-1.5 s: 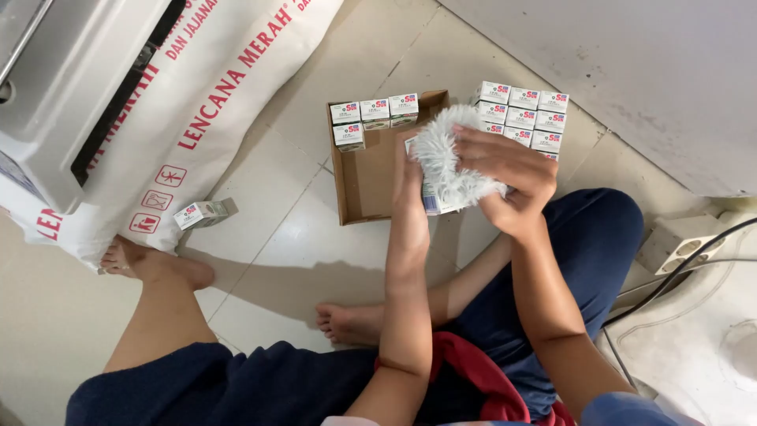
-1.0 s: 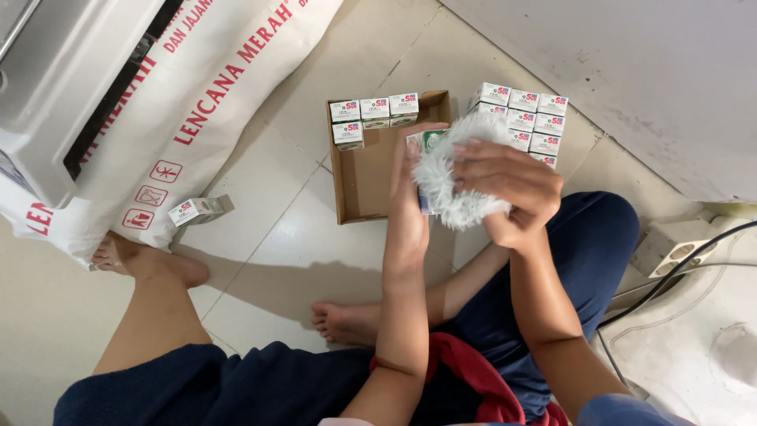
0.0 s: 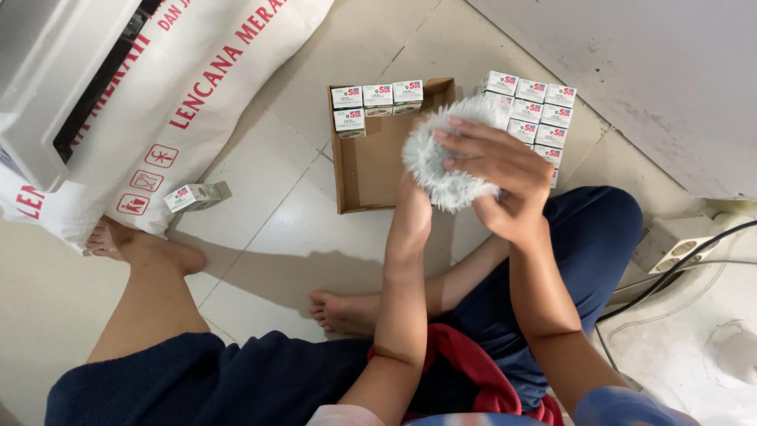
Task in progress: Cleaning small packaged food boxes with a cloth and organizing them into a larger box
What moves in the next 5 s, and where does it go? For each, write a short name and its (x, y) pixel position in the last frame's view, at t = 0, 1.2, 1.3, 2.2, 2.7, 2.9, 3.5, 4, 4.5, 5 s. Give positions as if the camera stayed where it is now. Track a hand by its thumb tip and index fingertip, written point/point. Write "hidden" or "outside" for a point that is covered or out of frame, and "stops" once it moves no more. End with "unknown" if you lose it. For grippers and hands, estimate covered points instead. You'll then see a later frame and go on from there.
fluffy white cleaning cloth: (452, 155) (443, 152) (451, 164) (448, 172) (454, 151) (455, 162) (456, 149) (465, 154) (455, 172) (450, 178)
small green and white coconut cream carton: hidden (433, 182) (416, 165) (430, 151) (441, 179) (429, 160) (448, 179) (435, 159) (440, 149) (444, 149)
left hand: (422, 143)/(425, 114) (395, 139)/(402, 111) (398, 139)/(402, 107) (411, 143)/(421, 115) (422, 143)/(431, 116) (416, 141)/(427, 113) (427, 144)/(423, 113) (431, 139)/(426, 111) (426, 140)/(435, 116) (425, 136)/(431, 112)
right hand: (471, 167)/(444, 169) (458, 170)/(436, 160) (465, 176)/(449, 171) (460, 187)/(443, 182) (464, 170)/(445, 153) (473, 179)/(458, 166) (476, 165)/(459, 143) (483, 160)/(470, 152) (473, 189)/(457, 176) (462, 190)/(449, 182)

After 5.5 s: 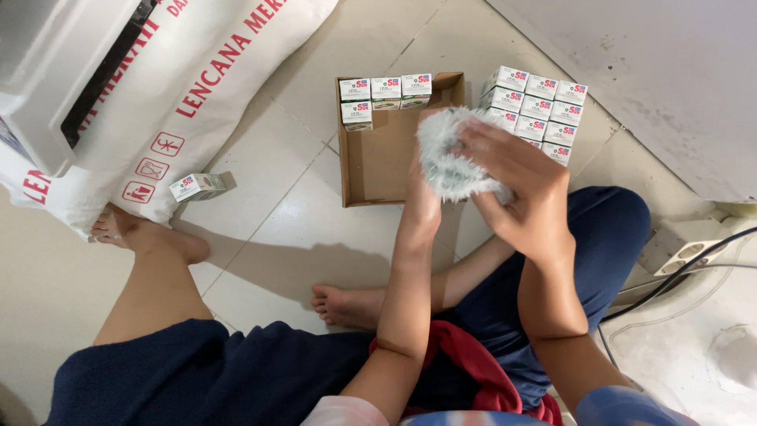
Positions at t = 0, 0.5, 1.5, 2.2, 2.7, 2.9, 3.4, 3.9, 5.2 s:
fluffy white cleaning cloth: (460, 154) (460, 152) (459, 178) (464, 187) (461, 187) (464, 167) (464, 180) (467, 181) (469, 145)
small green and white coconut cream carton: (448, 141) (444, 139) (445, 139) (435, 140) (439, 140) (437, 144) (434, 141) (448, 139) (471, 162)
left hand: (433, 128)/(436, 103) (432, 122)/(427, 100) (419, 123)/(439, 112) (407, 130)/(425, 114) (413, 133)/(433, 116) (416, 137)/(434, 118) (404, 136)/(424, 114) (425, 132)/(447, 116) (452, 137)/(468, 115)
right hand: (472, 170)/(458, 155) (487, 169)/(469, 149) (483, 202)/(463, 178) (485, 209)/(473, 182) (474, 208)/(458, 188) (501, 195)/(478, 162) (496, 203)/(472, 179) (490, 198)/(477, 176) (488, 162)/(469, 144)

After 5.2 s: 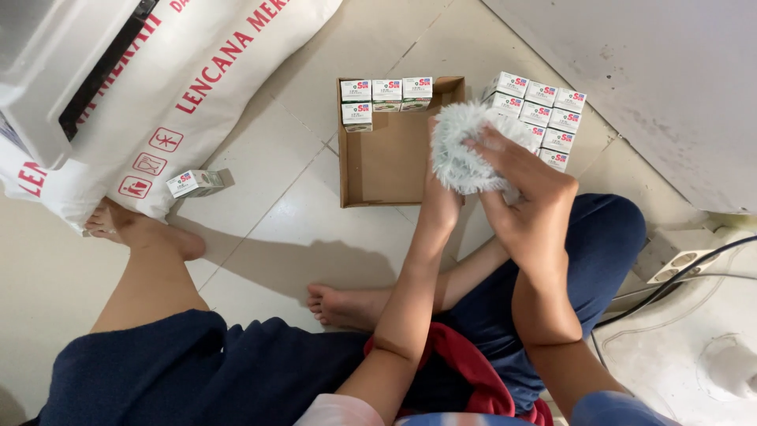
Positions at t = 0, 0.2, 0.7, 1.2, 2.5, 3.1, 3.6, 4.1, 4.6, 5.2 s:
fluffy white cleaning cloth: (471, 148) (484, 125) (476, 140) (478, 150) (466, 143) (475, 128) (451, 149) (456, 163) (665, 96) (427, 140)
small green and white coconut cream carton: (471, 165) (474, 168) (464, 159) (458, 143) hidden (462, 158) hidden hidden hidden (394, 149)
left hand: (453, 140)/(469, 118) (457, 142)/(474, 122) (457, 137)/(467, 107) (454, 137)/(466, 114) (445, 134)/(447, 104) (452, 122)/(448, 83) (438, 109)/(431, 78) (436, 127)/(422, 98) (720, 54)/(725, 52) (410, 102)/(433, 78)
right hand: (489, 166)/(471, 148) (513, 153)/(502, 132) (498, 166)/(492, 150) (488, 174)/(481, 154) (477, 163)/(468, 145) (493, 152)/(488, 138) (461, 173)/(457, 152) (465, 185)/(455, 163) (653, 135)/(685, 106) (441, 160)/(437, 146)

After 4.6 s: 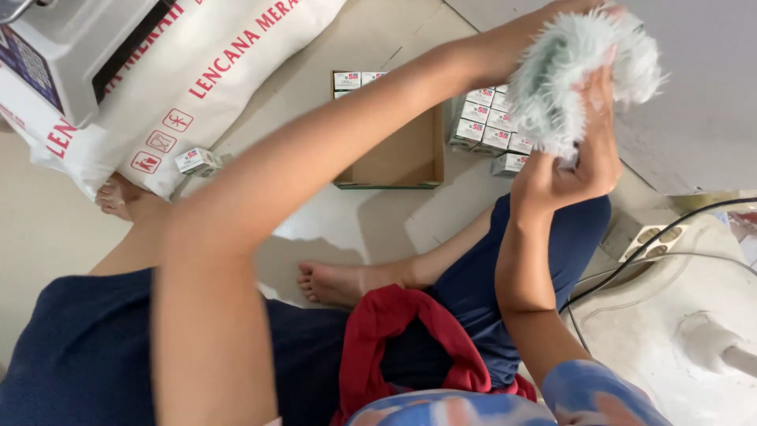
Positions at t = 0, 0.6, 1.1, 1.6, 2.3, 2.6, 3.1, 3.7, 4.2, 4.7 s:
fluffy white cleaning cloth: (574, 73) (392, 120) (380, 111) (376, 114) (388, 141) (385, 163) (400, 163) (415, 138) (411, 141) (402, 149)
small green and white coconut cream carton: hidden (370, 137) (353, 127) (373, 143) (363, 122) (378, 124) (385, 138) (392, 154) (392, 157) hidden
left hand: (618, 45)/(624, 44) (381, 93)/(403, 78) (347, 83)/(377, 64) (367, 106)/(396, 131) (351, 99)/(374, 126) (363, 92)/(394, 127) (386, 110)/(400, 131) (390, 113)/(410, 139) (390, 123)/(407, 149) (389, 106)/(406, 141)
right hand: (571, 107)/(587, 79) (403, 136)/(401, 125) (396, 127)/(387, 112) (392, 143)/(369, 113) (407, 155)/(385, 148) (402, 181)/(379, 184) (410, 185)/(399, 191) (430, 153)/(419, 154) (428, 156)/(411, 155) (418, 169)/(394, 168)

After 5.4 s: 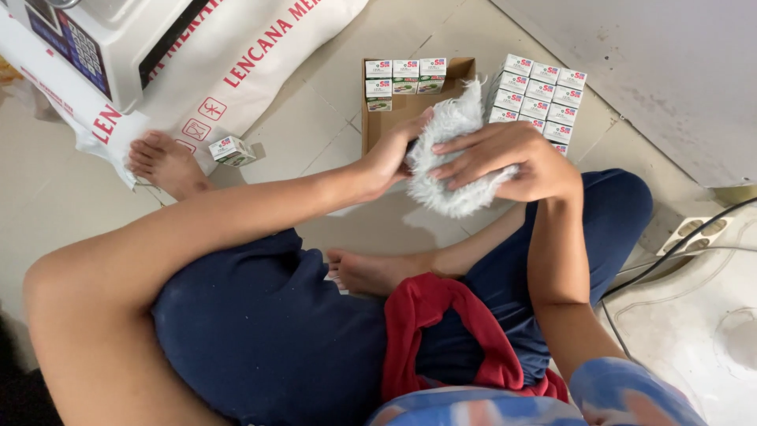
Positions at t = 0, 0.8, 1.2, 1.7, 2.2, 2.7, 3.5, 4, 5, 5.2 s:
fluffy white cleaning cloth: (453, 156) (435, 158) (442, 146) (436, 151) (431, 148) (438, 161) (435, 149) (463, 140) (471, 128) (460, 118)
small green and white coconut cream carton: hidden hidden hidden hidden hidden (423, 120) hidden hidden (434, 130) (429, 140)
left hand: (431, 109)/(442, 135) (438, 117)/(444, 145) (439, 131)/(442, 156) (440, 126)/(449, 152) (415, 112)/(426, 132) (409, 105)/(426, 122) (428, 103)/(441, 127) (445, 90)/(445, 120) (437, 96)/(441, 133) (437, 109)/(442, 143)
right hand: (460, 193)/(450, 190) (441, 198)/(428, 193) (448, 188)/(434, 177) (440, 189)/(427, 179) (437, 184)/(424, 177) (447, 195)/(434, 192) (439, 180)/(426, 174) (464, 164)/(453, 167) (478, 154)/(468, 148) (464, 142)/(454, 139)

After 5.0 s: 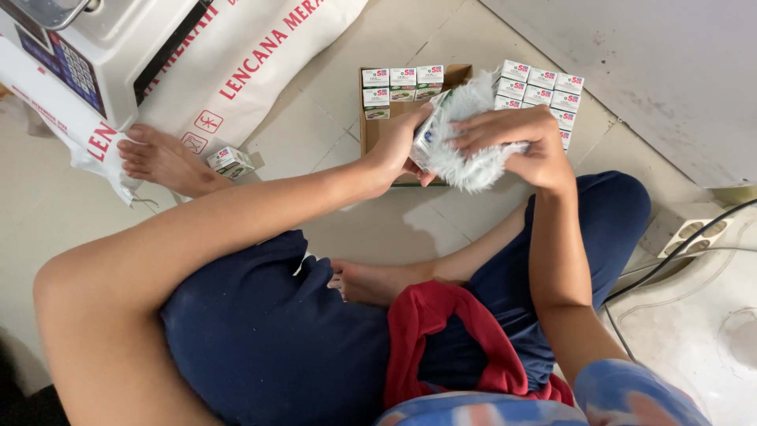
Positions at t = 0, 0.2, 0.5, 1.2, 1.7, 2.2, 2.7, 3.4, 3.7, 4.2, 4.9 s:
fluffy white cleaning cloth: (468, 136) (457, 127) (468, 130) (439, 155) (446, 152) (449, 156) (457, 148) (457, 125) (468, 124) (466, 125) (454, 144)
left hand: (433, 104)/(438, 140) (433, 116)/(439, 150) (438, 106)/(441, 143) (431, 102)/(440, 126) (439, 119)/(438, 140) (446, 113)/(443, 141) (439, 111)/(441, 139) (439, 102)/(448, 135) (437, 100)/(448, 135) (438, 118)/(446, 145) (432, 90)/(442, 120)
right hand: (476, 162)/(466, 156) (462, 151)/(452, 148) (477, 149)/(469, 147) (449, 182)/(435, 182) (457, 181)/(446, 176) (462, 189)/(447, 183) (469, 179)/(456, 170) (468, 152)/(444, 150) (481, 147)/(460, 147) (474, 152)/(456, 147) (466, 179)/(446, 175)

